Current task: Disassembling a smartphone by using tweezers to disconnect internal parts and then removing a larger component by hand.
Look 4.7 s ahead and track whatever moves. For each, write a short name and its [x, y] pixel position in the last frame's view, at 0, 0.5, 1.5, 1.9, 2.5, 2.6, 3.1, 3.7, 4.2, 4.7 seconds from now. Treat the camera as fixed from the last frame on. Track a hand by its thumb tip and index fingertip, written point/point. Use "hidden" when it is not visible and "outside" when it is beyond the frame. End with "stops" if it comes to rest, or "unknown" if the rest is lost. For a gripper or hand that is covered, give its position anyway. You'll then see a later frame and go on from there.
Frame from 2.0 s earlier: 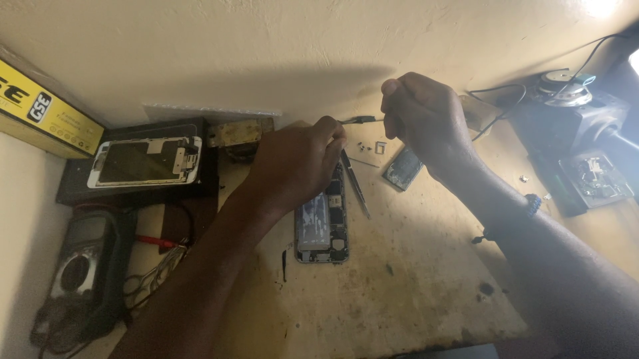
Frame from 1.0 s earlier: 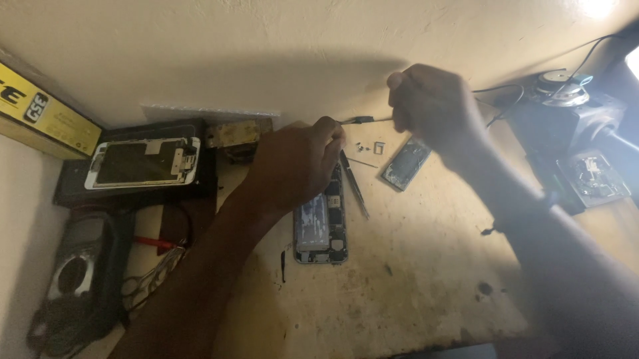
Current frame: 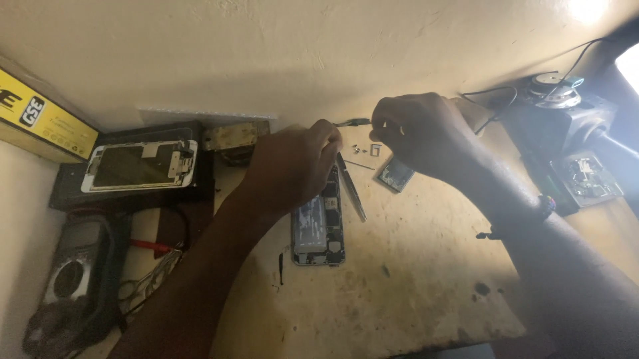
black phone battery with attached wires: [398, 172] [398, 172] [399, 167] [389, 156] [365, 144] [368, 147] [365, 143] [366, 152] [360, 142] [364, 156]
left hand: [336, 142]/[333, 138] [348, 128]/[341, 142] [340, 137]/[335, 136] [362, 150]/[360, 146] [348, 142]/[350, 134] [355, 144]/[355, 136] [345, 138]/[350, 134] [349, 143]/[354, 136] [344, 139]/[351, 132] [350, 145]/[349, 147]
right hand: [381, 129]/[377, 125] [358, 127]/[347, 128] [405, 185]/[382, 167] [367, 167]/[360, 154] [364, 144]/[367, 135] [364, 144]/[367, 137] [366, 137]/[364, 128] [369, 140]/[366, 135] [394, 103]/[382, 116] [389, 121]/[373, 129]

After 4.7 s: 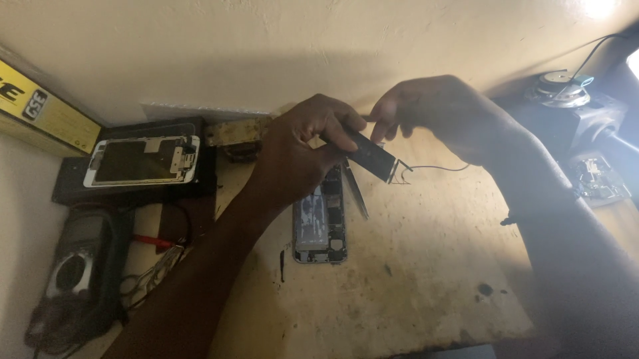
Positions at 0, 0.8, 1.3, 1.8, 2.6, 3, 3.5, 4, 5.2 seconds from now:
black phone battery with attached wires: [367, 155] [360, 137] [361, 145] [359, 147] [359, 151] stops
left hand: [353, 144]/[352, 146] [358, 127]/[362, 123] [364, 137]/[370, 132] [353, 122]/[361, 138] [344, 120]/[352, 152] [343, 118]/[346, 156] [347, 119]/[350, 155] [348, 119]/[349, 157] [347, 116]/[352, 150]
right hand: [393, 119]/[377, 128] [379, 142]/[372, 122] [372, 160]/[376, 143] [372, 160]/[376, 145] [372, 167]/[376, 152] [369, 163]/[371, 150] [377, 159]/[378, 153] stops

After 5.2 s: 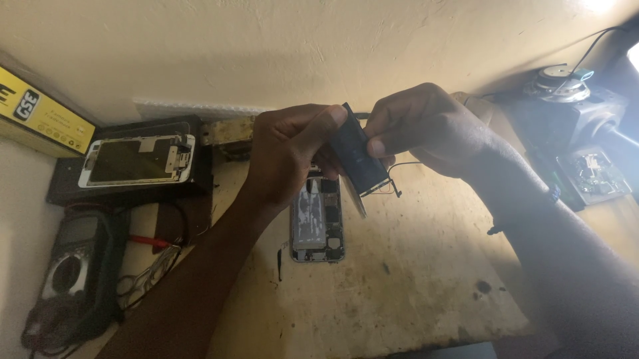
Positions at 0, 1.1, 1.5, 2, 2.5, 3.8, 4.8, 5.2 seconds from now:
black phone battery with attached wires: [354, 150] [355, 150] [355, 150] [355, 150] [355, 148] [357, 144] [393, 158] [399, 179]
left hand: [341, 112]/[347, 147] [342, 111]/[348, 146] [341, 112]/[346, 145] [341, 113]/[348, 144] [341, 111]/[348, 145] [339, 111]/[353, 129] [351, 135]/[355, 133] [353, 138]/[354, 134]
right hand: [375, 151]/[372, 148] [373, 150]/[371, 148] [374, 151]/[371, 148] [374, 150]/[372, 149] [374, 150]/[372, 147] [375, 143]/[371, 140] [396, 145]/[390, 131] [389, 167]/[385, 150]

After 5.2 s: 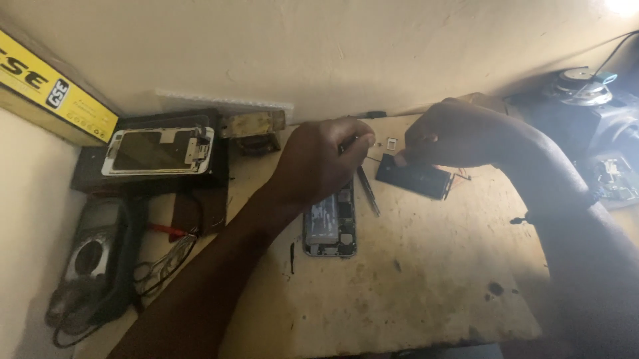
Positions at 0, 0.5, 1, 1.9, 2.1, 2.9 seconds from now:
black phone battery with attached wires: [413, 177] [406, 188] [410, 177] [415, 201] stops
left hand: [371, 134]/[371, 131] [378, 143]/[380, 139] [380, 165]/[386, 148] [360, 125]/[360, 127] [349, 105]/[349, 102] [322, 83]/[333, 81]
right hand: [404, 165]/[400, 148] [396, 177]/[393, 154] [398, 181]/[394, 155] [393, 134]/[397, 125] [396, 136]/[399, 124] [410, 111]/[418, 97]

